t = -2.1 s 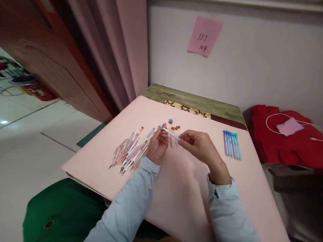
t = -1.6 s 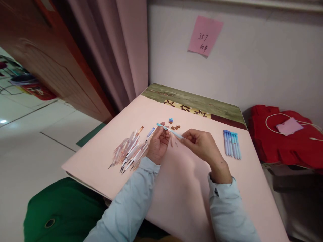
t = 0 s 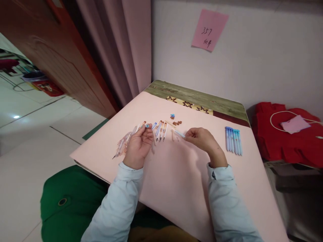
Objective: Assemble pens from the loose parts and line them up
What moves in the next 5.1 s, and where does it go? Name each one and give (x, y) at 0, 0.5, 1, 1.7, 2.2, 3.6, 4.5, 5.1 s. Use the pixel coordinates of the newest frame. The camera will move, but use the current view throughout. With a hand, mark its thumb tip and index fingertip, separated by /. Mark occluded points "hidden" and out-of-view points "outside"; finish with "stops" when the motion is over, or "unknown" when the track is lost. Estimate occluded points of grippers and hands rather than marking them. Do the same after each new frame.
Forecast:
pen body with bright blue end: (147, 126) (140, 126) (141, 128) (160, 135) (131, 123) (158, 137) (154, 133) (153, 136)
pale blue pen barrel: (181, 134) (173, 157) (173, 157) (173, 157) (173, 157) hidden (169, 145) (170, 148)
left hand: (146, 127)/(147, 124) (138, 127)/(139, 124) (140, 128)/(141, 125) (158, 134)/(159, 133) (132, 124)/(133, 121) (159, 135)/(159, 137) (151, 133)/(153, 132) (158, 135)/(158, 137)
right hand: (187, 139)/(187, 141) (172, 139)/(171, 141) (160, 139)/(160, 142) (174, 130)/(175, 130) (177, 131)/(174, 133) (162, 137)/(163, 138) (179, 145)/(178, 145) (176, 142)/(174, 142)

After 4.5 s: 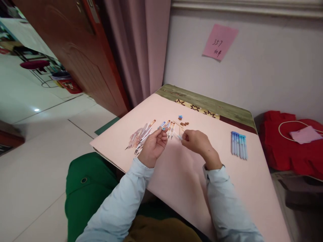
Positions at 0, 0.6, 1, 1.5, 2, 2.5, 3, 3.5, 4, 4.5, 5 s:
pen body with bright blue end: (164, 128) (164, 131) (162, 130) (163, 130) (161, 130) (159, 130) (164, 129) (178, 133) (187, 133) (182, 129) (182, 131)
pale blue pen barrel: (178, 138) (182, 136) (180, 134) (173, 135) (171, 134) (179, 136) (172, 141) (182, 140) (186, 142) (175, 138) (174, 139)
small blue pen cap: (181, 116) (181, 116) (181, 116) (181, 116) (181, 116) (181, 116) (181, 116) (181, 116) (181, 116) (179, 116) (190, 124)
left hand: (162, 128)/(163, 127) (168, 130)/(168, 132) (168, 130)/(167, 131) (169, 130)/(168, 132) (168, 130)/(166, 132) (169, 129)/(167, 131) (172, 134)/(170, 133) (184, 137)/(180, 137) (188, 136)/(185, 136) (182, 133)/(182, 134) (181, 131)/(183, 135)
right hand: (186, 142)/(185, 142) (184, 137)/(182, 137) (181, 135)/(180, 133) (176, 132)/(180, 139) (176, 133)/(180, 138) (177, 135)/(180, 136) (173, 143)/(180, 149) (178, 145)/(181, 149) (193, 120)/(192, 125) (180, 116)/(181, 117) (190, 125)/(191, 123)

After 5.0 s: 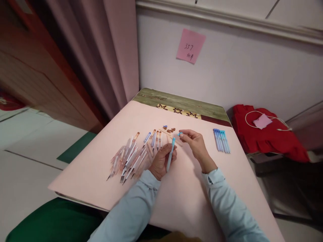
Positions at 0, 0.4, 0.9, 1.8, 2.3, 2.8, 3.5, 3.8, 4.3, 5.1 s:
pen body with bright blue end: (173, 143) (177, 143) (173, 142) (173, 143) (171, 143) (170, 144) (166, 150) (173, 155) (178, 156) (163, 152)
pale blue pen barrel: (169, 161) (190, 159) (190, 159) (200, 153) (194, 155) (187, 154) (192, 163) (207, 175) (207, 177) (206, 181)
small blue pen cap: (180, 134) (186, 135) (185, 142) stops
left hand: (172, 144)/(175, 148) (177, 145)/(180, 146) (174, 144)/(176, 144) (179, 147)/(182, 148) (178, 147)/(177, 149) (177, 147)/(177, 148) (168, 148)/(171, 148) (176, 153)/(179, 154) (183, 158)/(182, 160) (169, 150)/(170, 152)
right hand: (180, 135)/(180, 132) (186, 136)/(185, 133) (186, 143)/(185, 143) (184, 153)/(181, 162) (184, 153)/(179, 162) (183, 154)/(183, 162) (185, 157)/(187, 156) (188, 155)/(183, 156) (186, 155)/(180, 157) (183, 163)/(179, 156)

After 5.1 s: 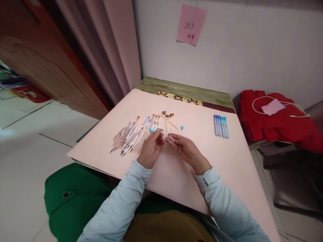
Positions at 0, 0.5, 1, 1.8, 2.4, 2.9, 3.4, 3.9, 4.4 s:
pen body with bright blue end: (154, 130) (162, 135) (163, 139) (159, 136) (145, 133) (155, 135) (160, 138) (155, 135) (159, 136)
pale blue pen barrel: (172, 138) (169, 138) (167, 140) (164, 144) stops
left hand: (160, 129)/(162, 131) (164, 134)/(167, 135) (167, 135)/(168, 140) (158, 132)/(160, 136) (147, 128)/(148, 133) (156, 133)/(159, 136) (162, 135)/(163, 140) (154, 132)/(157, 136) (157, 133)/(160, 137)
right hand: (174, 142)/(171, 135) (176, 134)/(173, 135) (171, 140)/(167, 136) (173, 135)/(172, 135) (171, 128)/(170, 130) (172, 129)/(171, 126) (167, 138)/(166, 136) (185, 129)/(183, 128) (185, 130)/(181, 127)

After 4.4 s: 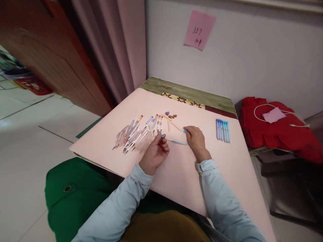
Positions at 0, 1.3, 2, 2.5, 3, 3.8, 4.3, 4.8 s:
pen body with bright blue end: (163, 136) (155, 135) (153, 137) (155, 136) (154, 136) (157, 133) (154, 131) (154, 130)
pale blue pen barrel: (178, 142) (176, 141) (175, 141) (174, 141) (173, 142) (168, 140) (166, 140) (163, 142)
small blue pen cap: (185, 130) (180, 138) hidden hidden hidden (181, 137) stops
right hand: (187, 132)/(184, 129) (181, 142)/(181, 141) (175, 143)/(174, 141) (173, 141)/(174, 141) (172, 142)/(173, 137) (172, 140)/(173, 145) (170, 143)/(169, 147) (163, 147)/(165, 146)

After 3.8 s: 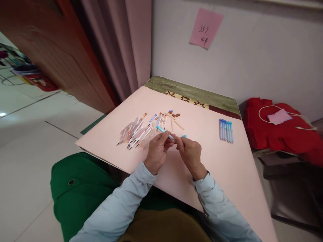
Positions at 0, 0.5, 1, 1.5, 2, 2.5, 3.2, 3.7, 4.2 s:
pen body with bright blue end: (161, 130) (158, 128) (159, 127) (164, 125) (159, 111) (176, 123) (173, 131) (169, 135) (172, 131)
pale blue pen barrel: (171, 137) (169, 138) (167, 139) (169, 139) (158, 130) (170, 137) (163, 142) (156, 149) (161, 148)
small blue pen cap: (184, 136) (184, 136) (184, 136) (184, 136) (184, 136) (187, 129) (177, 126) (172, 127) (175, 126)
left hand: (169, 132)/(170, 134) (166, 131)/(168, 134) (166, 131)/(167, 135) (171, 129)/(171, 136) (160, 114)/(163, 117) (177, 125)/(178, 127) (170, 135)/(173, 135) (166, 138)/(170, 137) (167, 139)/(172, 135)
right hand: (176, 137)/(176, 143) (173, 140)/(173, 144) (167, 144)/(168, 143) (170, 142)/(169, 146) (192, 133)/(190, 133) (190, 128)/(188, 129) (179, 123)/(179, 125) (174, 124)/(175, 124) (177, 125)/(177, 125)

